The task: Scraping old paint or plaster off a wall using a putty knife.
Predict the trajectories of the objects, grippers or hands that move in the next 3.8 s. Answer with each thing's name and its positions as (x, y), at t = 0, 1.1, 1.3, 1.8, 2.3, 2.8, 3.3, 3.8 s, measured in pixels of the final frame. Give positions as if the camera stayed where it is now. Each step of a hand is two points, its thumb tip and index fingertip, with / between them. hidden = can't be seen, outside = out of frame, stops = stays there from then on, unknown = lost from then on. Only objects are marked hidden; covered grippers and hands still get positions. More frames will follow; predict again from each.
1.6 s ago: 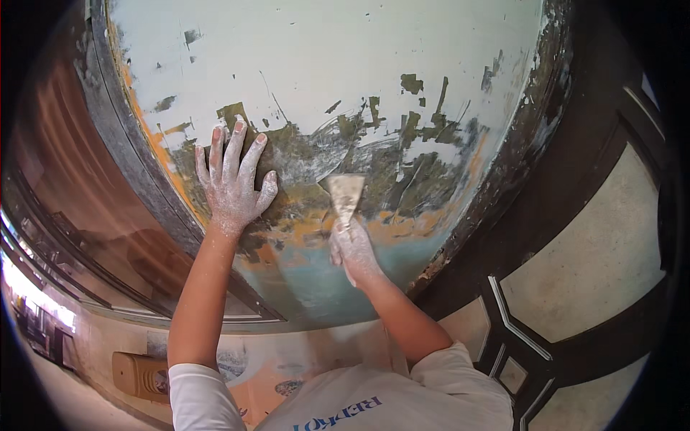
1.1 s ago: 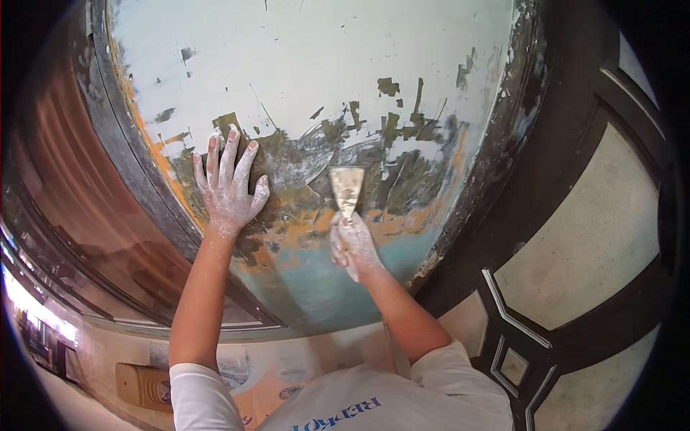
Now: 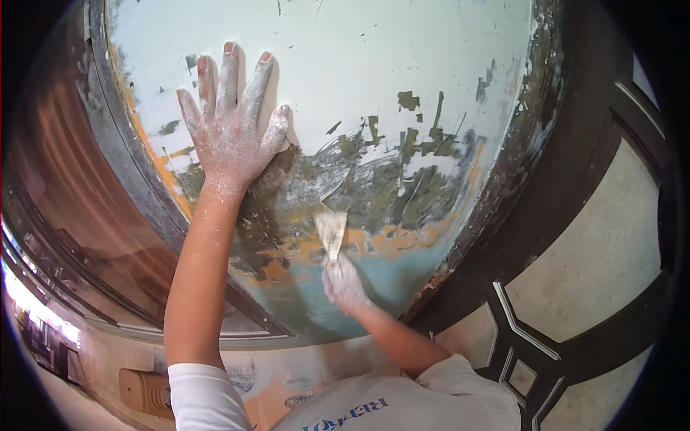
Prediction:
putty knife with yellow handle: (332, 246) (320, 234) (319, 237) (321, 218) (362, 229) (356, 213) (381, 183) (332, 226)
right hand: (326, 257)/(322, 261) (321, 253)/(318, 263) (320, 253)/(315, 262) (327, 239)/(318, 246) (363, 245)/(358, 250) (362, 228)/(355, 235) (362, 215)/(357, 220) (361, 224)/(357, 228)

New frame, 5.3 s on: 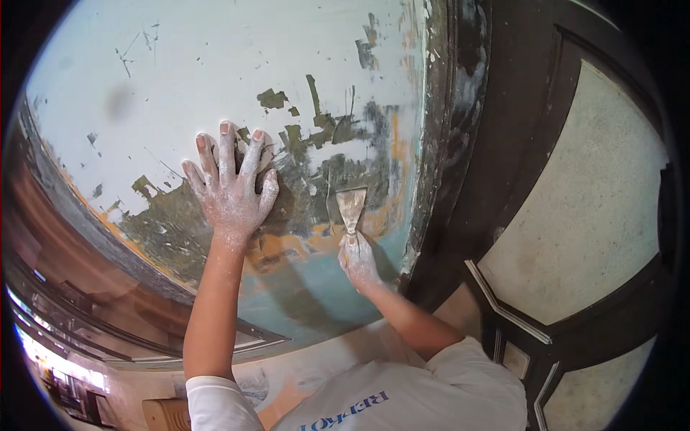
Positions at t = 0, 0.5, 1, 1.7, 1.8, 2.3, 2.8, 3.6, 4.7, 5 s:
putty knife with yellow handle: (351, 221) (354, 178) (374, 212) (339, 160) (309, 114) (321, 245) (302, 235) (321, 188) (262, 202) (178, 232)
left hand: (266, 172)/(259, 134) (265, 174)/(256, 135) (273, 187)/(261, 151) (137, 109)/(120, 69) (130, 112)/(114, 74) (270, 277)/(253, 250) (306, 268)/(314, 252) (332, 219)/(335, 221) (269, 226)/(283, 230) (189, 253)/(206, 253)
right hand: (340, 228)/(339, 224) (357, 207)/(352, 217) (382, 233)/(380, 230) (353, 192)/(355, 193) (325, 157)/(333, 159) (326, 272)/(323, 273) (318, 265)/(317, 263) (326, 107)/(296, 75) (331, 101)/(303, 71) (274, 56)/(249, 21)

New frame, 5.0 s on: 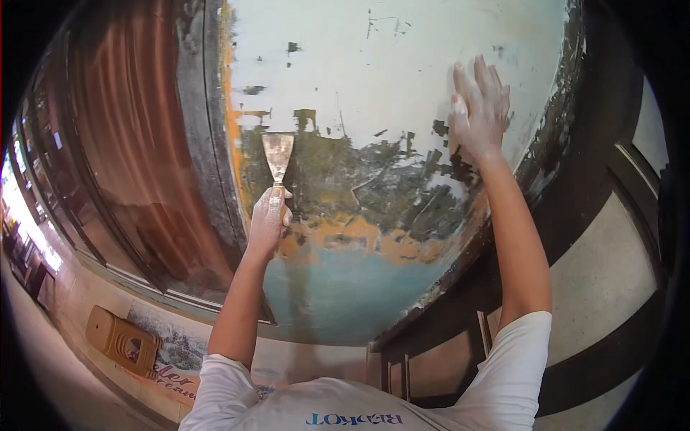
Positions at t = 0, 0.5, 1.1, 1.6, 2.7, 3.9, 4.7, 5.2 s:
putty knife with yellow handle: (278, 172) (251, 165) (252, 159) (250, 123) (254, 97) outside (286, 199) (283, 115)
left hand: (281, 195)/(291, 204) (248, 187)/(257, 197) (246, 181)/(257, 191) (245, 150)/(253, 162) (251, 107)/(263, 127) outside (285, 216)/(291, 230) (278, 128)/(286, 151)
right hand: (447, 98)/(448, 66) (368, 57)/(366, 20) unknown

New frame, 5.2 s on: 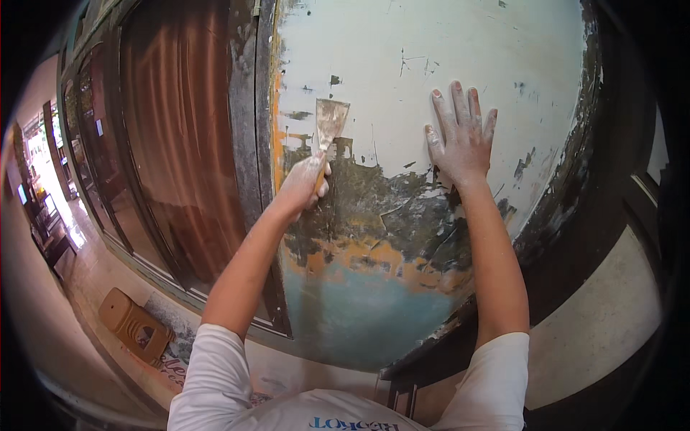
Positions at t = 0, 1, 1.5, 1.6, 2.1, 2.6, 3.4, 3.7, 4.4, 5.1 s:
putty knife with yellow handle: (326, 140) (351, 20) (410, 250) (421, 261) (426, 252) (423, 249) (445, 212) (430, 251) (431, 216) (453, 262)
left hand: (320, 152)/(325, 174) (350, 39)/(356, 55) (397, 253)/(400, 269) (399, 268)/(383, 275) (346, 188)/(354, 175) (333, 183)/(356, 160) (339, 177)/(357, 150) (338, 179)/(355, 153) (334, 176)/(352, 150) (353, 180)/(365, 151)
right hand: (432, 126)/(436, 92) (419, 176)/(420, 145) (408, 252)/(395, 248) (418, 260)/(403, 263) (425, 258)/(415, 261) (422, 256)/(410, 267) (441, 226)/(430, 233) (433, 258)/(420, 258) (426, 234)/(415, 236) (449, 279)/(450, 274)

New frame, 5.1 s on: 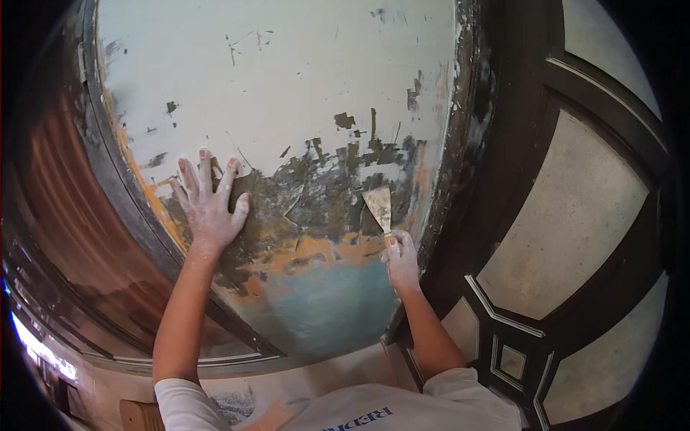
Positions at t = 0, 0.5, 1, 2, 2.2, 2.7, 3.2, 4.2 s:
putty knife with yellow handle: (385, 221) (379, 209) (374, 204) (387, 202) (388, 213) (390, 213) (395, 207) (401, 206)
right hand: (389, 239)/(388, 233) (383, 230)/(378, 229) (382, 226)/(377, 226) (392, 228)/(392, 222) (393, 233)/(392, 228) (396, 233)/(394, 228) (401, 227)/(398, 222) (410, 217)/(406, 213)

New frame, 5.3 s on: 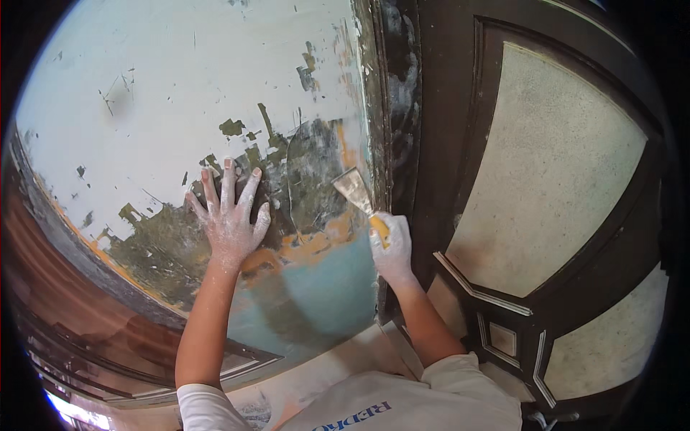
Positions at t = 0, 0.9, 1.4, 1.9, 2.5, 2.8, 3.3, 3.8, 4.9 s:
putty knife with yellow handle: (363, 204) (364, 184) (361, 180) (361, 166) (366, 176) (363, 170) (352, 202) (328, 204) (349, 261)
right hand: (377, 227)/(381, 212) (367, 211)/(372, 197) (367, 204)/(372, 191) (366, 195)/(371, 181) (370, 202)/(376, 189) (367, 197)/(372, 183) (361, 223)/(353, 227) (345, 225)/(342, 227) (348, 261)/(344, 271)

